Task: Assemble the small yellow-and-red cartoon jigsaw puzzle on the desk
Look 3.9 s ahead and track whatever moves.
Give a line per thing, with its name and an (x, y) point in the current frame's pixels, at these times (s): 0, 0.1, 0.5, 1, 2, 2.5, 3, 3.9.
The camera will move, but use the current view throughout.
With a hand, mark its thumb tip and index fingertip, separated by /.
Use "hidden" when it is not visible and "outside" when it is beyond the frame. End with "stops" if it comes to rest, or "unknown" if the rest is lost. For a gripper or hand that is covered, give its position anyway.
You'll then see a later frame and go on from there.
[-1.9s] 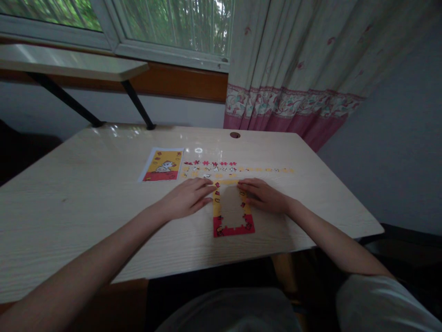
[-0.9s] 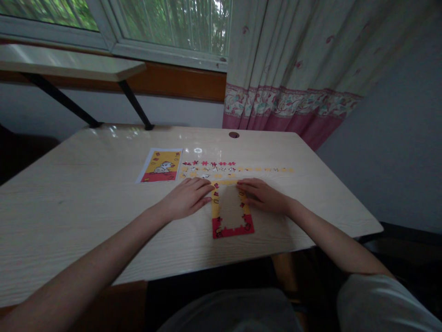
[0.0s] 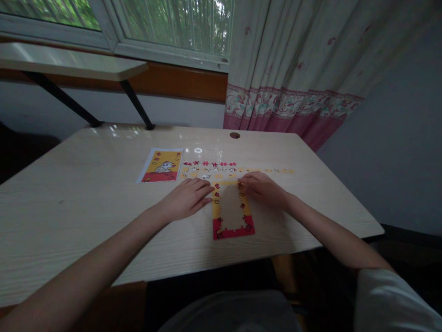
yellow puzzle piece: (242, 170) (242, 170) (240, 169) (239, 169) (220, 186) stops
left hand: (211, 200)/(214, 191) (210, 200)/(214, 191) (210, 200)/(214, 191) (210, 199)/(214, 191) (217, 189)/(217, 193) (206, 190)/(215, 186) (208, 191)/(219, 188) (213, 194)/(218, 188)
right hand: (245, 189)/(238, 183) (245, 182)/(239, 177) (241, 171)/(238, 169) (241, 170)/(237, 169) (223, 192)/(223, 187) (225, 191)/(227, 187) (225, 190)/(226, 186) (226, 192)/(225, 191)

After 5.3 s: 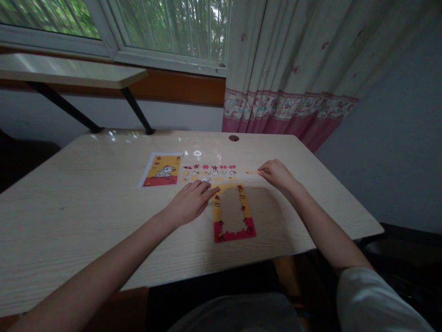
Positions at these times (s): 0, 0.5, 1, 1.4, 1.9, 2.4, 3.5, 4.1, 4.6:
yellow puzzle piece: (260, 172) (259, 171) (227, 188) (226, 190) (224, 189) (234, 184) (231, 189) stops
left hand: (206, 198)/(218, 190) (205, 198)/(217, 191) (219, 198)/(221, 192) (221, 197)/(221, 192) (219, 195)/(219, 191) (219, 198)/(220, 190) (219, 200)/(225, 192) (220, 201)/(224, 192) (215, 203)/(219, 193)
right hand: (259, 172)/(258, 172) (260, 172)/(259, 173) (230, 191)/(229, 189) (228, 191)/(230, 189) (229, 192)/(229, 192) (236, 186)/(237, 187) (234, 191)/(233, 192) (233, 193)/(233, 194) (288, 170)/(285, 168)

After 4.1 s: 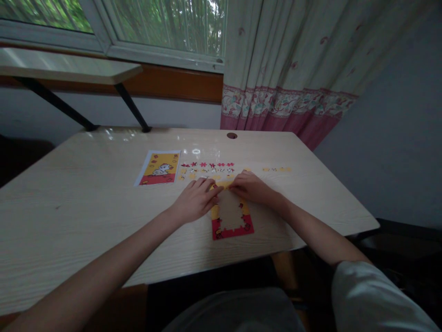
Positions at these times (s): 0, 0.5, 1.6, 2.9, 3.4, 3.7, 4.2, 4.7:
yellow puzzle piece: (289, 169) (285, 167) (243, 173) (237, 181) (231, 184) stops
left hand: (218, 199)/(222, 190) (213, 201)/(217, 190) (218, 188)/(221, 188) (217, 188)/(224, 187) (219, 193)/(230, 189) stops
right hand: (231, 190)/(231, 192) (286, 167)/(283, 165) (245, 175)/(242, 171) (238, 185)/(238, 182) (237, 189)/(237, 186) (236, 188)/(235, 186) (237, 190)/(234, 190) (239, 187)/(237, 188)

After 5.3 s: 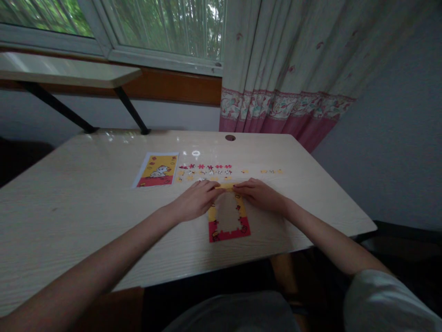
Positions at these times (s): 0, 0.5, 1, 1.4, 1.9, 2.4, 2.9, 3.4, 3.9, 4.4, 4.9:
yellow puzzle piece with red mark: (245, 172) (245, 172) (245, 172) (245, 172) (245, 172) (245, 172) (245, 172) (243, 173) (242, 173) (231, 178) (220, 187)
left hand: (213, 198)/(224, 191) (205, 200)/(213, 193) (211, 204)/(217, 194) (210, 205)/(216, 194) (205, 203)/(209, 198) (205, 205)/(211, 199) stops
right hand: (241, 194)/(231, 192) (238, 200)/(228, 187) (233, 208)/(223, 191) (233, 206)/(223, 192) (237, 201)/(227, 194) (237, 200)/(230, 194) (250, 172)/(248, 171) (247, 173)/(245, 172) (245, 173)/(246, 173) (233, 179)/(233, 177) (226, 190)/(223, 187)

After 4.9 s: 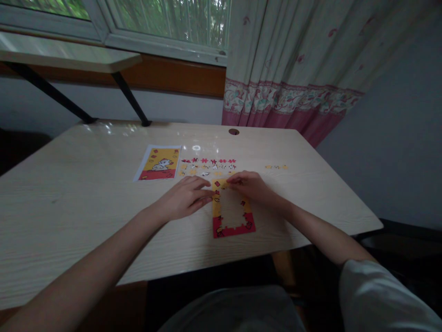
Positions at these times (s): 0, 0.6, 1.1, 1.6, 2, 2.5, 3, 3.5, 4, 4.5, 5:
yellow puzzle piece: (268, 167) (268, 167) (268, 167) (268, 167) (268, 167) (268, 167) (268, 167) (268, 167) (267, 167) (241, 167) (239, 166)
yellow puzzle piece with dark marks: (276, 167) (276, 167) (276, 167) (276, 167) (276, 167) (276, 167) (276, 167) (276, 167) (272, 167) (247, 167) (245, 166)
yellow puzzle piece: (284, 167) (284, 167) (284, 167) (284, 167) (284, 167) (284, 167) (284, 167) (283, 165) (278, 167) (265, 167) (251, 166)
left hand: (209, 200)/(214, 196) (211, 200)/(216, 195) (213, 200)/(219, 194) (212, 201)/(218, 193) (209, 199)/(216, 191) (212, 200)/(216, 191) (210, 200)/(216, 192) (210, 201)/(216, 192) (211, 200)/(216, 193) (211, 200)/(217, 192) (204, 189)/(207, 181)
right hand: (230, 185)/(227, 182) (226, 190)/(223, 187) (226, 190)/(225, 190) (234, 186)/(232, 187) (244, 184)/(240, 183) (241, 188)/(239, 185) (250, 176)/(247, 177) (285, 167)/(281, 165) (272, 179)/(267, 167) (242, 178)/(241, 167) (249, 173)/(249, 164)

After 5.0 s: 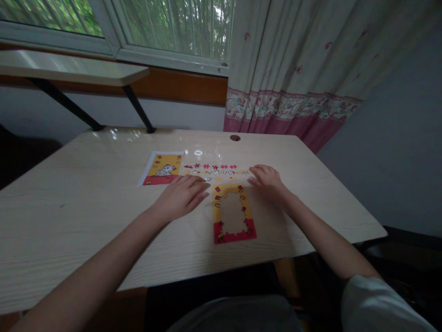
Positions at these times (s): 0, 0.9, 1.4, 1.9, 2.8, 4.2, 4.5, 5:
yellow puzzle piece: (196, 178) (195, 179) (194, 183) (207, 180) (224, 188) (226, 194) stops
left hand: (206, 195)/(209, 187) (193, 185)/(196, 178) (194, 185)/(193, 181) (204, 183)/(205, 175) (217, 190)/(220, 186) (213, 199)/(216, 199) stops
right hand: (250, 179)/(250, 169) (260, 176)/(258, 170) (259, 177)/(256, 171) (250, 179)/(246, 174) (235, 188)/(234, 183) (233, 196)/(232, 194) (232, 197)/(231, 195) (230, 203)/(226, 201)

